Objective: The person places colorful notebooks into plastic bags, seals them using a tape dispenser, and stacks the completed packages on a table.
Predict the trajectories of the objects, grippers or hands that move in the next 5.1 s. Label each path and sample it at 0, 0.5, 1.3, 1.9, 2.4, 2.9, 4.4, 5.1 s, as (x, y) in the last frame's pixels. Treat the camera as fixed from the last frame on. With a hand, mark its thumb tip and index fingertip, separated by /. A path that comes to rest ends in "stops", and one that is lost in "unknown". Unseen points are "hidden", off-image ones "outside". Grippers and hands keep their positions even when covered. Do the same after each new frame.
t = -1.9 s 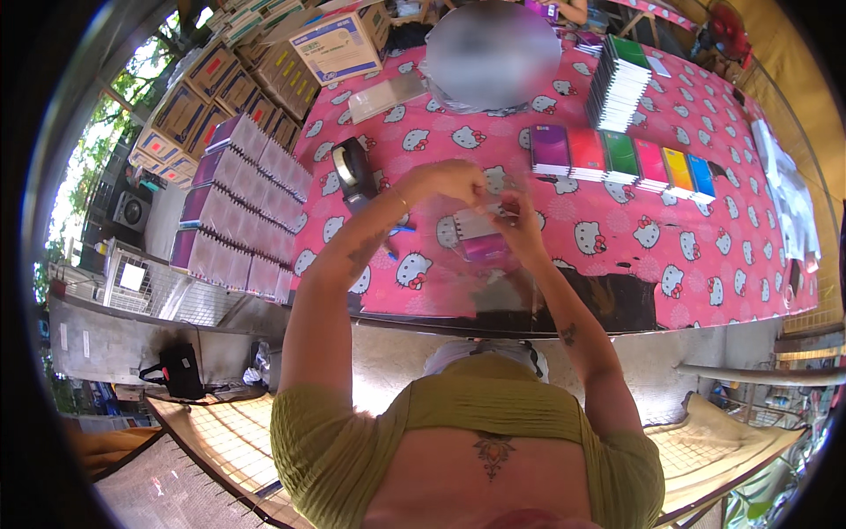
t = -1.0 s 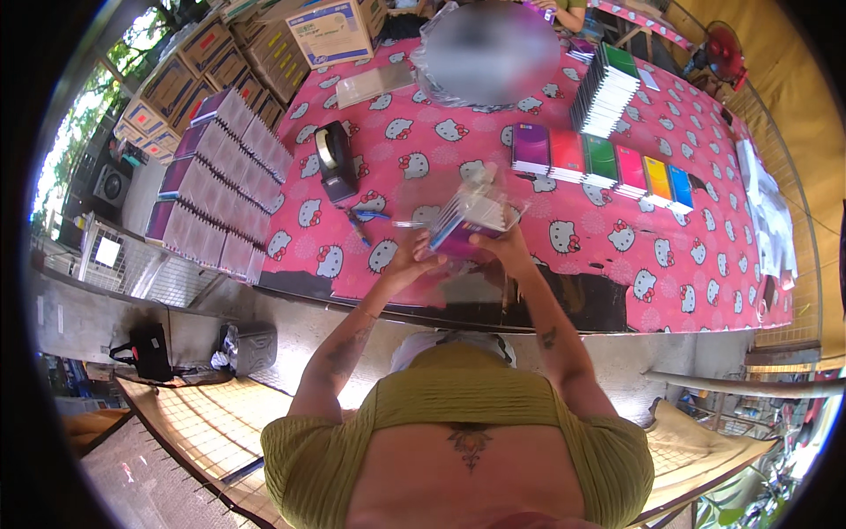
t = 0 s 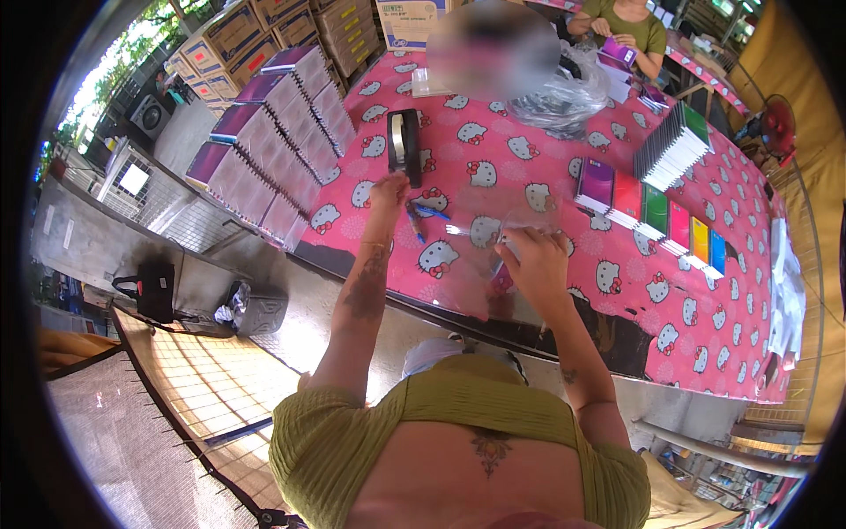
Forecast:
plastic-wrapped pack of notebooks with purple cover: (509, 262) (517, 264) (544, 266) (550, 272) (543, 259) (537, 258) (364, 239) (388, 184)
left hand: (387, 170)/(390, 171) (490, 225)/(502, 215) (535, 233)/(544, 191) (508, 262)/(520, 240) (519, 238)/(515, 226) (392, 159)/(388, 160) (387, 227)/(365, 192) (401, 186)/(380, 161)
right hand: (496, 249)/(503, 234) (498, 247)/(505, 226) (517, 272)/(520, 246) (523, 268)/(528, 241) (527, 247)/(540, 225) (529, 246)/(537, 231) (525, 253)/(530, 229) (610, 290)/(624, 275)

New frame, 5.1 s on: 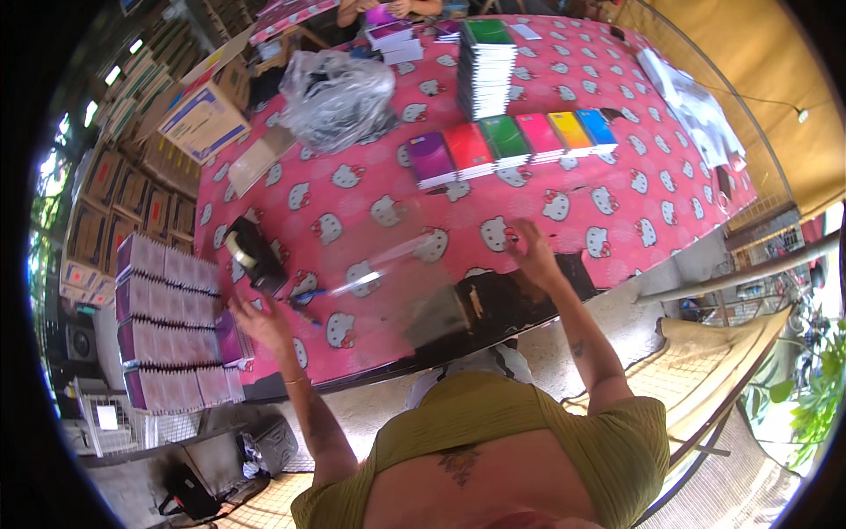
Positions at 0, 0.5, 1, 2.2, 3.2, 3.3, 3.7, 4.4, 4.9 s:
plastic-wrapped pack of notebooks with purple cover: (234, 339) (314, 334) stops
stack of assorted colored spiral notebooks: hidden (619, 120) (649, 178) (627, 188) (652, 189) (642, 200) (653, 208) stops
purple spiral notebook: (430, 156) (430, 156) (430, 156) (430, 156) (430, 156) (430, 156) (407, 162) (639, 189) (624, 189)
pink spiral notebook: (539, 134) (539, 134) (539, 134) (539, 134) (539, 134) (539, 134) (523, 134) (639, 186) (584, 209)
left hand: (271, 293)/(240, 287) (578, 164)/(579, 142) (579, 183)/(573, 180) (546, 153)/(540, 146) (574, 189)/(565, 196) (581, 192)/(567, 205) (425, 181)/(424, 160) (626, 205)/(630, 181) (586, 225)/(605, 213)
right hand: (506, 246)/(510, 222) (608, 153)/(604, 137) (586, 180)/(583, 163) (591, 192)/(584, 184) (588, 211)/(578, 209) (586, 209)/(575, 202) (533, 158)/(525, 141) (643, 197)/(639, 188) (631, 180)/(632, 167)

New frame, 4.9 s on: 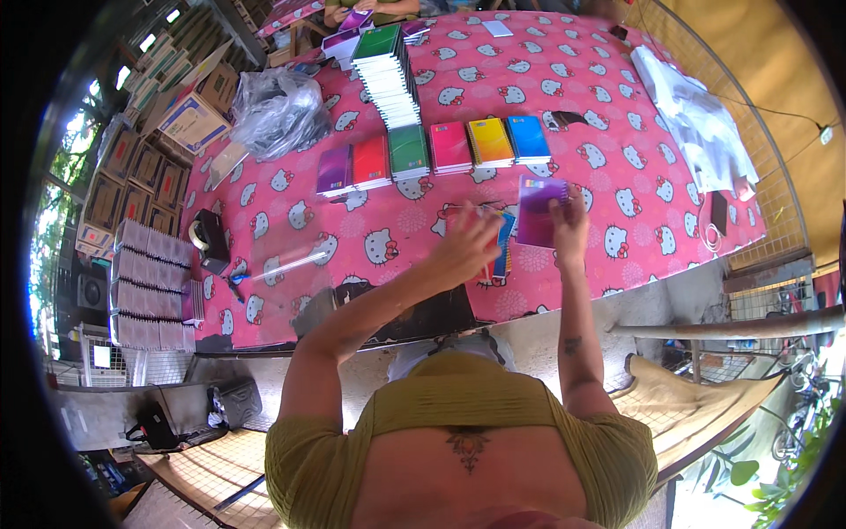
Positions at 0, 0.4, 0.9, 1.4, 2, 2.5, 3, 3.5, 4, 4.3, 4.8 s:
stack of assorted colored spiral notebooks: (492, 249) (480, 245) (477, 244) (491, 239) (466, 247) (462, 235) (460, 234) (470, 233) (305, 279) (278, 273) (272, 272)
purple spiral notebook: (541, 212) (557, 227) (546, 224) (483, 233) (465, 236) hidden hidden hidden hidden hidden hidden
pink spiral notebook: (465, 231) (476, 245) (499, 228) (508, 234) hidden hidden hidden hidden hidden hidden hidden
left hand: (475, 249)/(501, 238) (458, 232)/(451, 223) (499, 260)/(516, 252) (454, 238)/(440, 219) (450, 267)/(453, 232) (462, 265)/(450, 217) (468, 255)/(449, 215) (492, 256)/(470, 202) (306, 262)/(312, 269) (281, 258)/(275, 270) (280, 308)/(280, 304)
right hand: (552, 201)/(560, 186) (567, 219)/(573, 199) (566, 227)/(561, 200) (511, 229)/(536, 214) (479, 235)/(482, 227) (510, 226)/(503, 192) (454, 253)/(474, 210) (464, 249)/(474, 215) (336, 269)/(342, 266) (311, 262)/(321, 259) (327, 302)/(325, 293)

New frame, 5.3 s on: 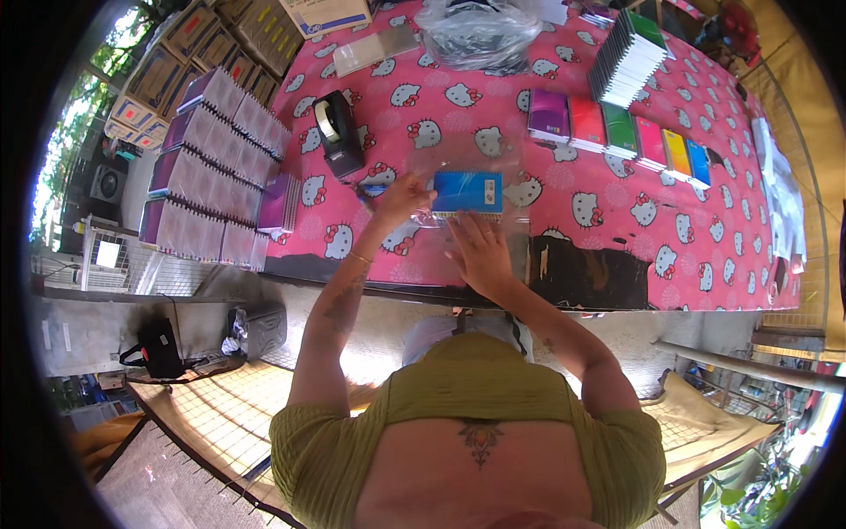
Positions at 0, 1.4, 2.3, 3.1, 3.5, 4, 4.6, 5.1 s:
left hand: (433, 192)/(429, 189) (459, 192)/(463, 188) (457, 195)/(464, 186) (411, 187)/(420, 173) (335, 156)/(333, 157) (337, 162)/(336, 165) (462, 205)/(445, 208) (445, 204)/(450, 191)
right hand: (457, 247)/(460, 220) (461, 233)/(458, 213) (459, 237)/(466, 205) (480, 221)/(475, 195) (481, 224)/(476, 202) (484, 221)/(479, 204) (477, 225)/(476, 204) (496, 133)/(489, 157)

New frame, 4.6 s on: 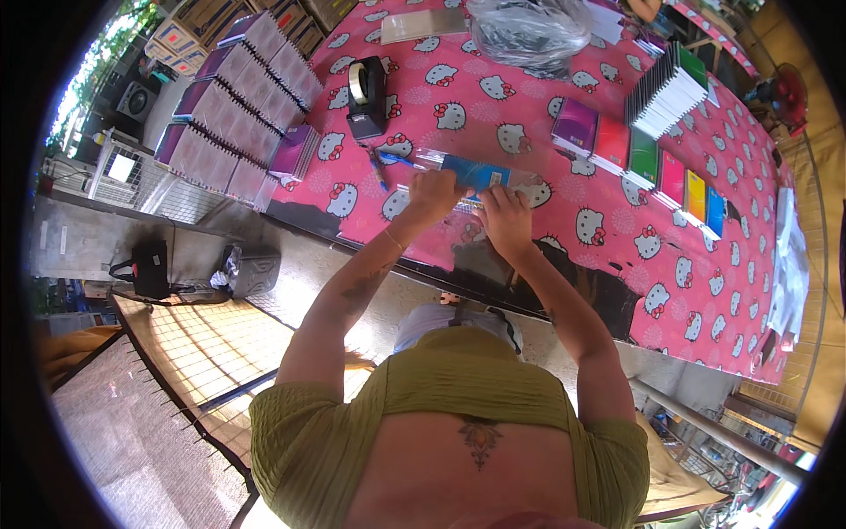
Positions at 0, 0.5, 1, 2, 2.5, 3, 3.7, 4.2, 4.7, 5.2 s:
left hand: (467, 191)/(450, 190) (449, 186)/(456, 174) (361, 115)/(357, 110) (446, 168)/(454, 162) (484, 162)/(479, 117) (459, 181)/(463, 155) (465, 165)/(464, 132) (362, 107)/(361, 107) (382, 121)/(377, 119) (475, 147)/(474, 157)
right hand: (477, 214)/(480, 193) (514, 128)/(504, 151) (494, 179)/(493, 164) (482, 185)/(500, 152) (481, 201)/(480, 170) (479, 187)/(476, 166) (486, 170)/(497, 145) (488, 167)/(499, 146) (487, 164)/(499, 144) (485, 161)/(497, 145)

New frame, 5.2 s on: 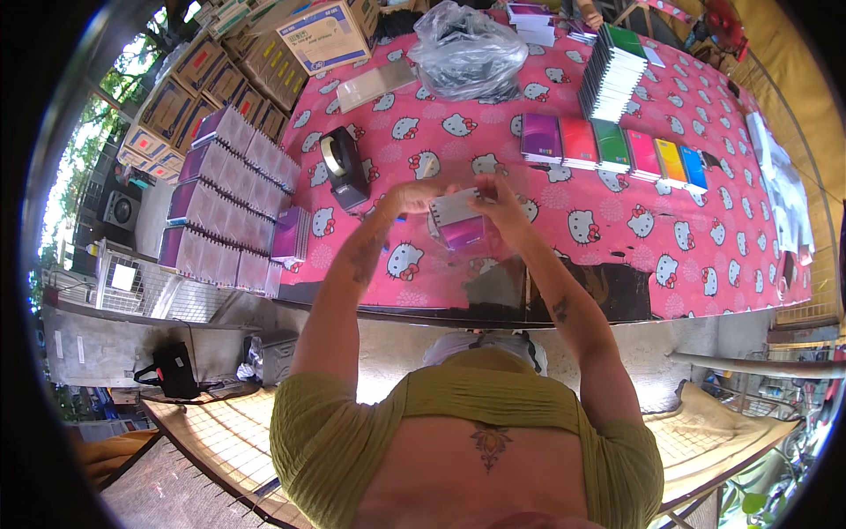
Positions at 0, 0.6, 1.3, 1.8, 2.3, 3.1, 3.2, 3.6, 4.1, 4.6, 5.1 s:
stack of assorted colored spiral notebooks: (459, 221) (475, 219) (467, 230) (470, 229) (470, 229) (477, 226) (474, 226) (478, 237) (473, 235) (478, 229) (478, 226)
clear plastic wrapping sheet: (459, 221) (475, 219) (467, 230) (470, 229) (469, 226) (477, 219) (474, 221) (477, 235) (473, 232) (478, 228) (478, 225)
left hand: (457, 188)/(459, 198) (470, 229)/(445, 199) (339, 183)/(338, 183) (352, 197)/(350, 193) (442, 204)/(450, 197) (465, 203)/(463, 177) (465, 209)/(466, 185) (470, 232)/(472, 213) (464, 220)/(465, 205) (471, 206)/(465, 191) (348, 170)/(344, 177)
right hand: (470, 198)/(477, 180) (492, 225)/(470, 216) (462, 226)/(463, 204) (462, 232)/(466, 209) (468, 228)/(473, 193) (493, 197)/(491, 180) (485, 199)/(480, 179) (484, 231)/(482, 214) (480, 221)/(481, 214) (483, 209)/(492, 183) (484, 206)/(491, 191)

